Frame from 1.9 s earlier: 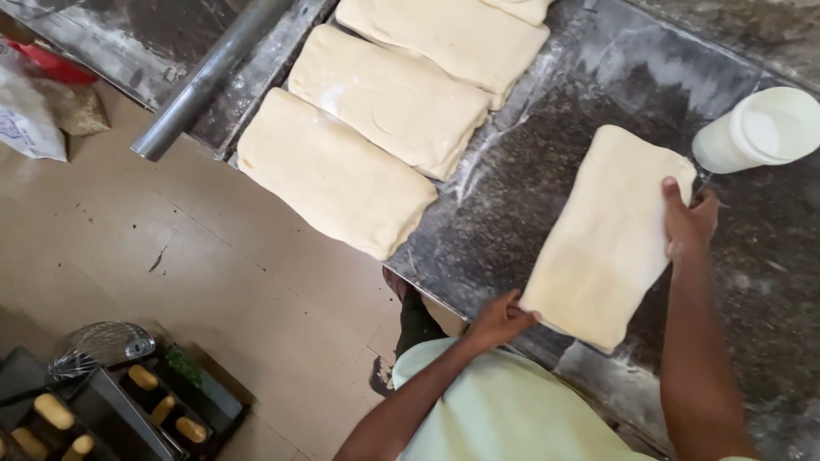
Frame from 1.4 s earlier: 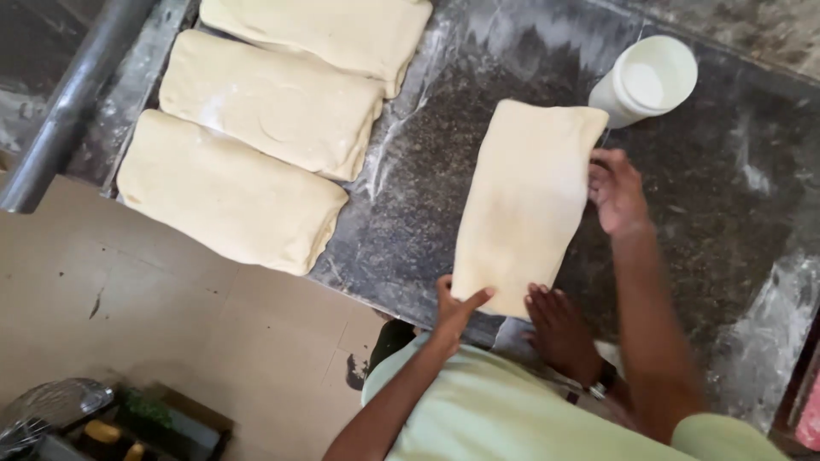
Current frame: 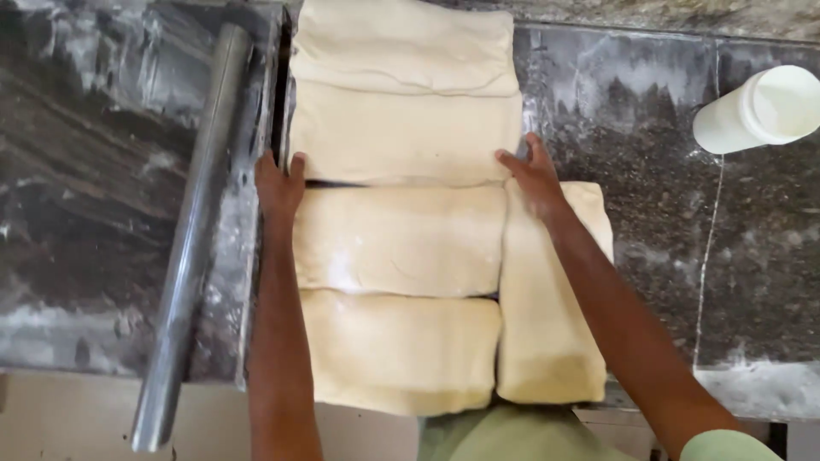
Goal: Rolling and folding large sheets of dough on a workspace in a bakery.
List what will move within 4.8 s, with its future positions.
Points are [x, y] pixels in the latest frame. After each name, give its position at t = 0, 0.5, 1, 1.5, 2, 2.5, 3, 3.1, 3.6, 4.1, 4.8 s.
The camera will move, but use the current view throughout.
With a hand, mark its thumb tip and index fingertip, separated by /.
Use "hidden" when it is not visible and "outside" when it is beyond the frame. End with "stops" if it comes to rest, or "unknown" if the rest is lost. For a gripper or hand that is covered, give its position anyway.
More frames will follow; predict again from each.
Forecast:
folded rectangular dough slab: [548, 301] [548, 301] [548, 301] [548, 301] [548, 301] [548, 301] [548, 301] [548, 301] [548, 301] [543, 277] [578, 287]
folded rectangular dough slab: [405, 136] [400, 135] [395, 135] [392, 149] [552, 218] [759, 273] stops
left hand: [303, 158]/[286, 163] [317, 136]/[306, 127] [296, 130]/[313, 115] [286, 149]/[307, 119] [477, 208]/[486, 171] [517, 322]/[510, 303] [483, 438]/[477, 425] [484, 443]/[477, 428] [497, 422]/[479, 409] [550, 379]/[496, 362] [568, 394]/[549, 364]
right hand: [500, 156]/[522, 133] [485, 125]/[494, 127] [520, 115]/[489, 111] [505, 163]/[485, 149] [715, 281]/[701, 271] outside [678, 147]/[697, 124] [682, 143]/[701, 123] [674, 173]/[670, 148] [568, 201]/[568, 197] [628, 245]/[603, 230]

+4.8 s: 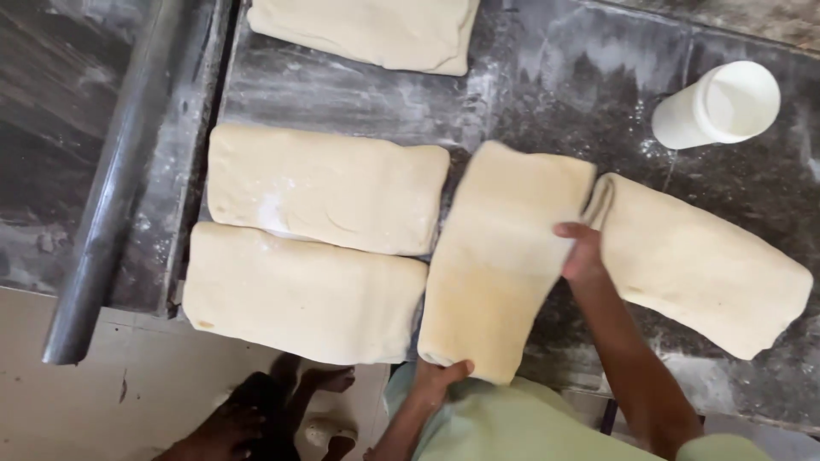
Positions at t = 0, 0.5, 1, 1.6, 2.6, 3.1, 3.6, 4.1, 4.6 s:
folded rectangular dough slab: [504, 260] [378, 79] [340, 92] stops
folded rectangular dough slab: [698, 264] [698, 264] [698, 264] [698, 264] [699, 289] [681, 288] [692, 287] [693, 288] [724, 307]
left hand: [466, 361]/[458, 331] [234, 61]/[252, 53] [285, 211]/[286, 204] [554, 307]/[553, 296] [579, 291]/[564, 270] [563, 285]/[538, 265] [568, 280]/[545, 262] [571, 280]/[549, 262] [633, 300]/[609, 272]
right hand: [559, 226]/[541, 206] [476, 125]/[478, 88] [546, 257]/[553, 241] [716, 353]/[725, 341] [743, 339]/[767, 330] [736, 335]/[761, 327] [745, 336]/[770, 327] [744, 333]/[769, 326] [795, 346]/[771, 335]

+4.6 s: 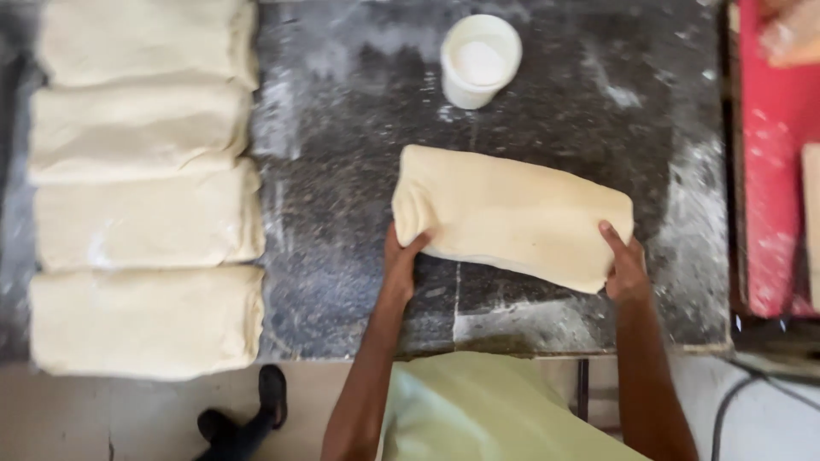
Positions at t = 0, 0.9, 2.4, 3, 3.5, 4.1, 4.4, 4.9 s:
folded rectangular dough slab: [512, 218] [454, 184] [454, 184] [454, 170] [448, 181] [475, 249] [484, 250] [484, 250]
left hand: [429, 236]/[417, 218] [276, 223]/[274, 214] [340, 318]/[340, 309] [349, 175]/[341, 194] [343, 176]/[352, 173] [336, 241]/[318, 221] [322, 254]/[287, 231] [310, 371]/[298, 359]
right hand: [611, 237]/[602, 234] [520, 143]/[535, 101] [559, 293]/[568, 279] [543, 178]/[546, 186] [541, 216]/[530, 187] [688, 213]/[703, 205] [679, 186]/[698, 165] [694, 168]/[702, 156]

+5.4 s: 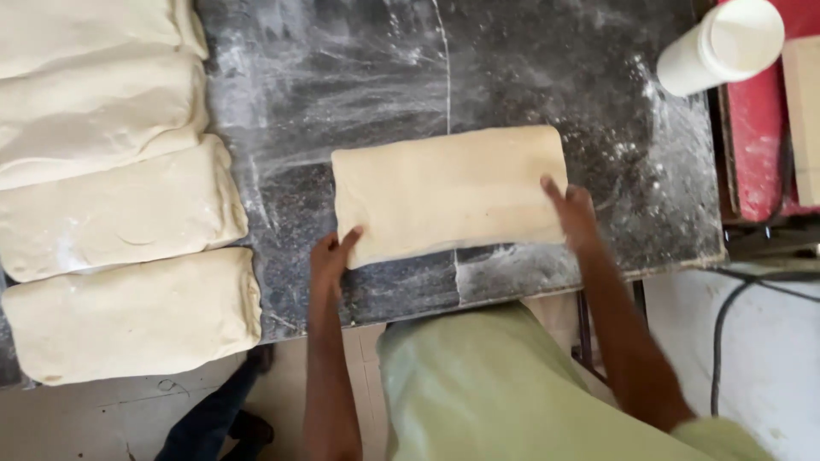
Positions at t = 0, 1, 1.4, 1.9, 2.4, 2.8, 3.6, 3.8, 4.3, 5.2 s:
folded rectangular dough slab: [450, 193] [422, 157] [440, 171] [425, 163] [462, 153] [423, 163] [447, 143] [447, 134] [440, 148] [451, 174]
left hand: [355, 231]/[345, 228] [306, 156]/[300, 132] [293, 147]/[301, 124] [291, 142]/[299, 119] [392, 136]/[392, 121] [546, 92]/[523, 87] [419, 162]/[392, 130] [396, 150]/[359, 118] [278, 158]/[274, 150] [337, 211]/[339, 194]
right hand: [538, 184]/[544, 189] [488, 75]/[512, 39] [408, 94]/[429, 68] [353, 177]/[363, 131] [488, 203]/[490, 162] [549, 196]/[554, 163] [672, 81]/[691, 67] [680, 72]/[704, 55] [520, 197]/[523, 180] [562, 159]/[544, 145]

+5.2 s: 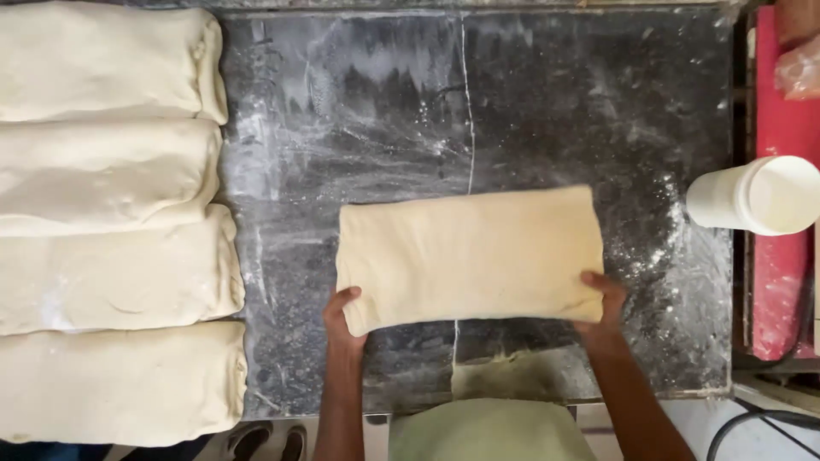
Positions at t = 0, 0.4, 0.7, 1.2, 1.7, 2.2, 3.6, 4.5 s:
folded rectangular dough slab: [470, 257] [368, 73] [388, 137] [450, 265] [441, 259] stops
left hand: [349, 281]/[353, 260] [277, 131]/[260, 106] [294, 193]/[283, 176] [406, 272]/[386, 239] [368, 184]/[352, 172] [382, 323]/[358, 282] outside outside
right hand: [584, 263]/[566, 240] [488, 83]/[477, 64] [493, 166]/[500, 132] [612, 271]/[618, 251] [574, 382]/[578, 358] [434, 373]/[436, 350] outside [505, 398]/[529, 394]

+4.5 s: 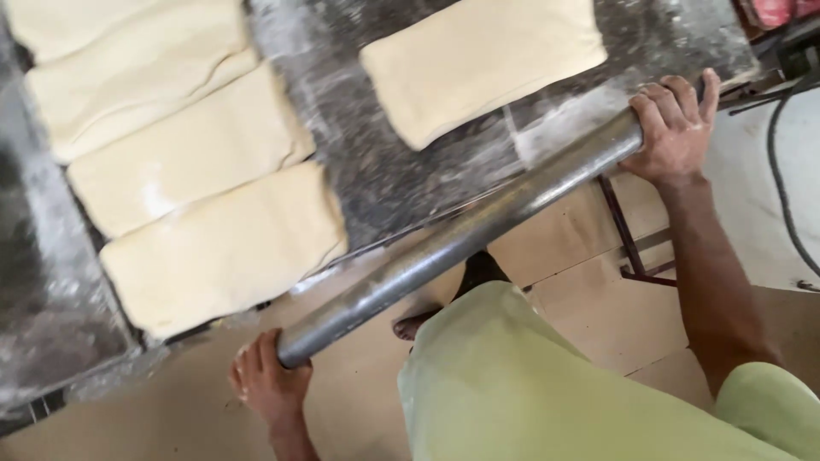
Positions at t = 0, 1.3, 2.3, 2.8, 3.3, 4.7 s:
folded rectangular dough slab: [484, 58] [484, 58] [484, 58] [462, 26] [466, 56] [451, 46]
long metal rolling pin: [493, 215] [496, 78] [483, 5] outside outside outside
left hand: [289, 351]/[276, 333] [308, 94]/[295, 108] [295, 60]/[300, 76] [299, 64]/[293, 72] [267, 37]/[262, 49] outside
right hand: [613, 134]/[637, 110] outside outside/[610, 4] outside outside outside

